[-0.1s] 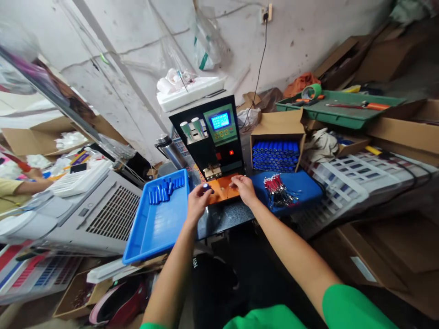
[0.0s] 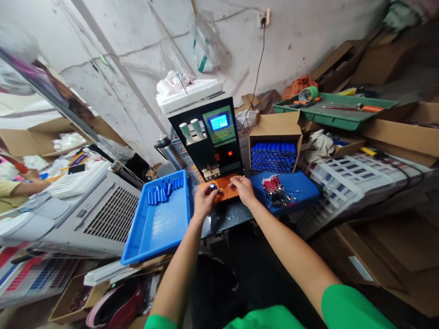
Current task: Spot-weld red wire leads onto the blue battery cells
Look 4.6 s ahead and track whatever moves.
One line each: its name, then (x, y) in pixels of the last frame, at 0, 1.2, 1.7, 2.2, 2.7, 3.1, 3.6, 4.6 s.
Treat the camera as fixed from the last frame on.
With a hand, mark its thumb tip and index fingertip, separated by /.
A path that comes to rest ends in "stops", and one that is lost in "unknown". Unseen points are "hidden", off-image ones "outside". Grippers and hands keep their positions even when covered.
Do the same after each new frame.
red and black wire lead: (228, 186) (218, 182) (218, 181) (218, 181) (218, 180) (220, 182) (221, 186) (220, 189)
right hand: (230, 177)/(231, 181) (217, 179)/(217, 182) (217, 179)/(216, 181) (217, 179)/(217, 181) (217, 179)/(217, 181) (220, 182)/(223, 186) (219, 187)/(221, 188) (221, 190)/(223, 192)

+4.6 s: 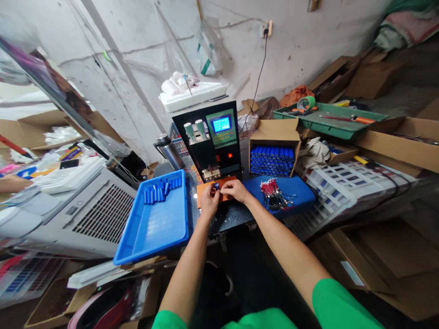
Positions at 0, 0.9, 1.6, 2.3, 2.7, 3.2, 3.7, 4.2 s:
red and black wire lead: (220, 190) (220, 188) (222, 186) (226, 183) (227, 181) (220, 181) stops
right hand: (221, 190)/(223, 193) (223, 185)/(225, 186) (221, 184)/(225, 186) (226, 177)/(228, 179) (227, 175)/(230, 178) (221, 177)/(223, 180) (217, 179)/(219, 183) (217, 179)/(218, 182)

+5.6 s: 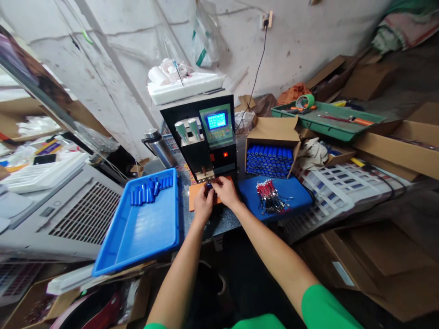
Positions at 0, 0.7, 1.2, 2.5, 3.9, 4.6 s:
blue battery cell: (208, 187) (219, 187) (289, 153) (287, 164) hidden hidden
right hand: (212, 182)/(212, 184) (214, 187)/(215, 193) (285, 158)/(284, 148) (287, 163)/(284, 160) (275, 175)/(273, 176) (271, 175)/(273, 173)

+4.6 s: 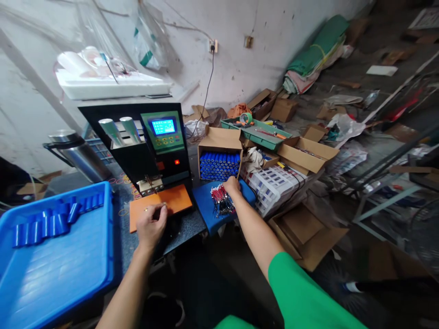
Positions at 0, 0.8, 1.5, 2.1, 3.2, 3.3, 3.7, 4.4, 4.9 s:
red and black wire lead: hidden (223, 187) (226, 172) (193, 194) (159, 232) (158, 235) (157, 228) (158, 222) (158, 221)
bunch of blue battery cells: (43, 227) (43, 227) (43, 227) (43, 227) (43, 227) (43, 227) (43, 227) (41, 237) (36, 241)
left hand: (166, 207)/(165, 207) (165, 209)/(165, 208) (165, 208)/(166, 208) (170, 210)/(174, 204) (164, 238)/(161, 244) (164, 240)/(159, 246) (128, 237)/(128, 237) (63, 241)/(19, 244) (53, 244)/(19, 250)
right hand: (225, 184)/(227, 182) (224, 182)/(226, 183) (224, 166)/(224, 168) (194, 183)/(198, 188) (157, 236)/(158, 232) (155, 239)/(160, 238) (153, 225)/(160, 227) (153, 216)/(159, 219) (153, 216)/(158, 220)

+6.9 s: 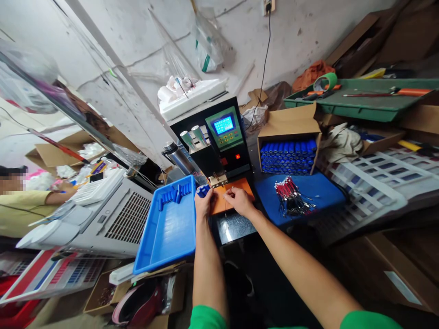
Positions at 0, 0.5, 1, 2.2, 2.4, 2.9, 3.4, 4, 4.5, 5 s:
red and black wire lead: (225, 196) (224, 196) (224, 196) (225, 196) (225, 196) (228, 191) (227, 186) stops
blue battery cell: hidden hidden hidden (203, 200) (203, 200) (213, 198) (222, 192) stops
left hand: (212, 188)/(207, 186) (215, 192)/(208, 188) (215, 187)/(209, 183) (211, 196)/(201, 194) (210, 195)/(205, 196) (220, 200)/(216, 193) (229, 194)/(227, 188) stops
right hand: (223, 194)/(225, 197) (223, 195)/(225, 198) (224, 194)/(224, 197) (224, 195)/(225, 197) (224, 195)/(225, 197) (228, 188)/(230, 191) (227, 183)/(229, 185) (224, 183)/(225, 185) stops

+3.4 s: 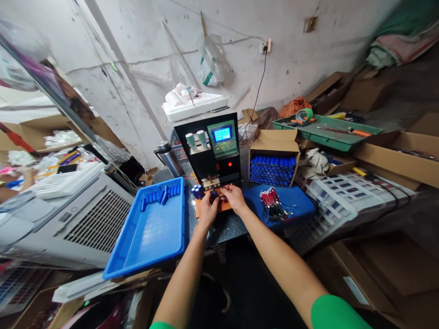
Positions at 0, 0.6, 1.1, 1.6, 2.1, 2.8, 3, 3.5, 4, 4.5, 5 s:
left hand: (219, 198)/(218, 192) (218, 197)/(219, 192) (219, 198)/(218, 193) (218, 198)/(218, 195) (218, 198)/(218, 194) (218, 201)/(216, 193) (212, 205)/(213, 201) (217, 207)/(220, 210) (222, 201)/(224, 205) (221, 197)/(215, 196) (216, 203)/(218, 198)
right hand: (219, 187)/(220, 190) (216, 186)/(216, 189) (216, 187)/(216, 190) (216, 188)/(216, 191) (216, 188)/(217, 191) (221, 191)/(224, 196) (221, 191)/(223, 196) (220, 192)/(223, 197) (219, 197)/(222, 201) (221, 194)/(226, 199) (220, 191)/(226, 196)

